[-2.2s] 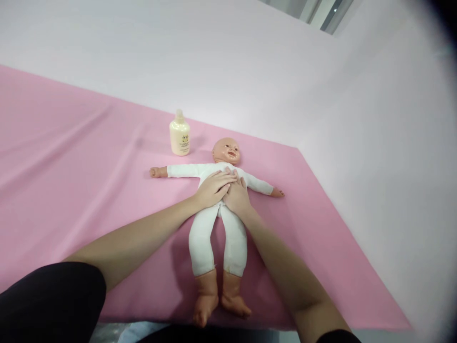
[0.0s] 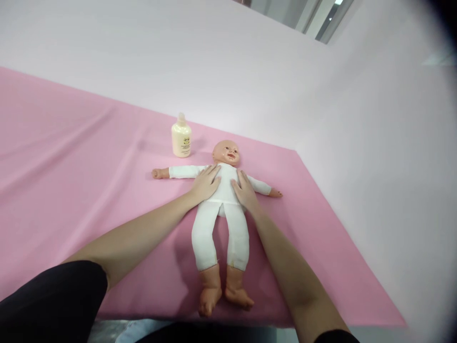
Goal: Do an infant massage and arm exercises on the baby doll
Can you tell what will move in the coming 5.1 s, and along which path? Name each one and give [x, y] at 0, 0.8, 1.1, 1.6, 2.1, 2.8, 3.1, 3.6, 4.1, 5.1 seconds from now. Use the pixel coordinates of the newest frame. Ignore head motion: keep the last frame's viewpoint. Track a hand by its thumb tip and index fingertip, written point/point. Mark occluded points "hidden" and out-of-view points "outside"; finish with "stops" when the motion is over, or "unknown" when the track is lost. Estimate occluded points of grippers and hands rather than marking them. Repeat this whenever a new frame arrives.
left hand: [219, 177]/[220, 167] [215, 174]/[213, 166] [214, 174]/[213, 166] [200, 167]/[195, 168] [198, 168]/[195, 168] [199, 168]/[196, 168] [199, 168]/[196, 168] [207, 168]/[206, 167] [232, 189]/[232, 173] [253, 272]/[262, 264]
right hand: [233, 180]/[237, 170] [248, 179]/[249, 176] [217, 189]/[221, 174] [207, 202]/[202, 189] [210, 200]/[204, 190] [202, 210]/[198, 200] [217, 199]/[211, 187] [209, 206]/[201, 195] [237, 179]/[239, 169] [240, 178]/[238, 169]

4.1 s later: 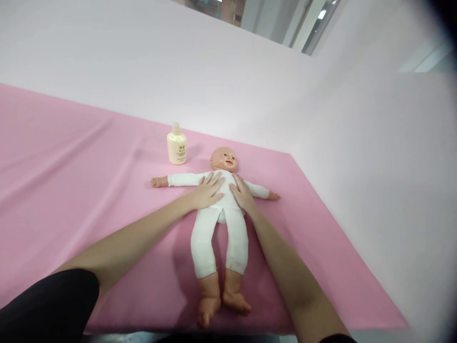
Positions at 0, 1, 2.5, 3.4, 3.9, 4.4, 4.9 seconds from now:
left hand: [224, 194]/[225, 178] [243, 277]/[254, 269] [212, 183]/[217, 173] [211, 181]/[213, 172] [209, 180]/[207, 173] [198, 176]/[197, 177] [204, 178]/[206, 177]
right hand: [230, 184]/[232, 174] [233, 183]/[232, 174] [190, 221]/[191, 198] [227, 186]/[228, 176] [236, 184]/[238, 177] [249, 185]/[248, 184] [247, 186]/[245, 181]

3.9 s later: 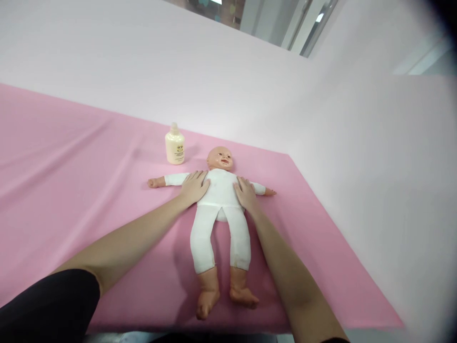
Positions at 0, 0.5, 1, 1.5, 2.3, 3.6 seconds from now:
left hand: [208, 179]/[207, 172] [198, 176]/[197, 176] [204, 178]/[206, 176] [206, 179]/[205, 176] [210, 185]/[209, 177] [211, 185]/[219, 175]
right hand: [236, 183]/[237, 177] [248, 184]/[247, 184] [247, 185]/[245, 181] [241, 183]/[242, 193] [237, 185]/[246, 185] [256, 178]/[276, 173]

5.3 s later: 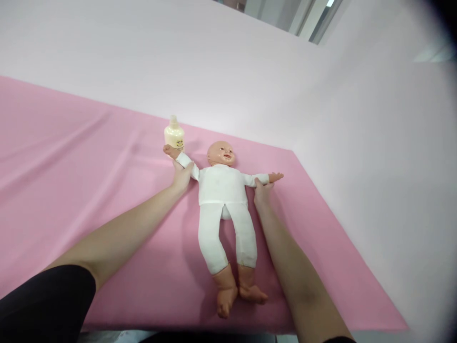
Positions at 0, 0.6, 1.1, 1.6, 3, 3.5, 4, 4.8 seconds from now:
left hand: [191, 163]/[182, 154] [202, 176]/[213, 165] [198, 166]/[193, 157] [203, 172]/[206, 161] [196, 168]/[189, 153] [201, 172]/[202, 159] [197, 168]/[194, 154] [193, 164]/[186, 155]
right hand: [257, 178]/[277, 173] [247, 183]/[241, 172] [254, 179]/[262, 171] [248, 180]/[252, 171] [250, 178]/[263, 166] [247, 179]/[253, 167] [248, 179]/[256, 165] unknown

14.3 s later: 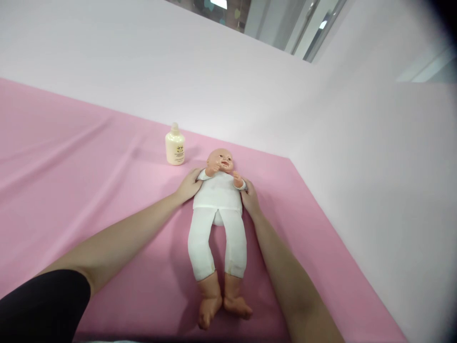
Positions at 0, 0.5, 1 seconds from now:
left hand: [203, 180]/[209, 168] [195, 171]/[193, 161] [202, 177]/[204, 166]
right hand: [241, 188]/[239, 178] [249, 183]/[255, 175] [243, 187]/[242, 177]

